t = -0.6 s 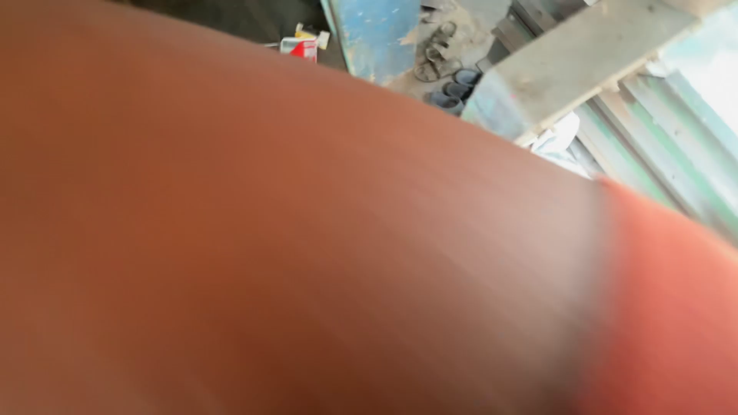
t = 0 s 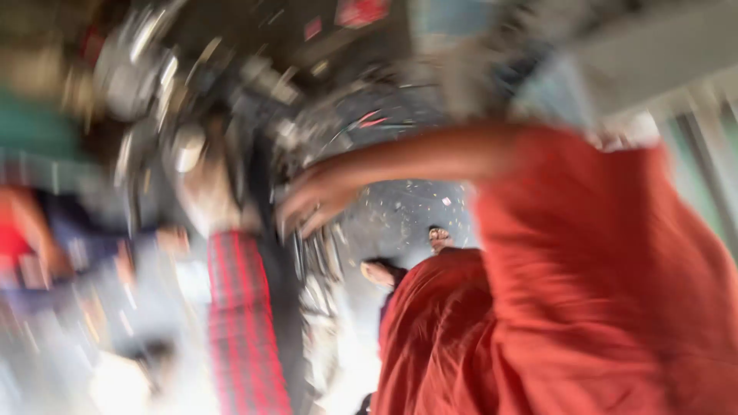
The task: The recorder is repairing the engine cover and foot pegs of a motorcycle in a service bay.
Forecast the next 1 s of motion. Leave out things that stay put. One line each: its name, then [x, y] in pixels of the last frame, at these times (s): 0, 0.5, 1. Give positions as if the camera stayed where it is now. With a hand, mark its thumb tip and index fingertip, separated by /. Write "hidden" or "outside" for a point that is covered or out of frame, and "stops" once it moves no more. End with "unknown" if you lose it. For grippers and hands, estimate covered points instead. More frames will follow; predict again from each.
small black object: hidden [203, 302] [389, 128]
right hand: [301, 204]/[290, 193] [386, 223]/[383, 198] [386, 130]/[392, 103]

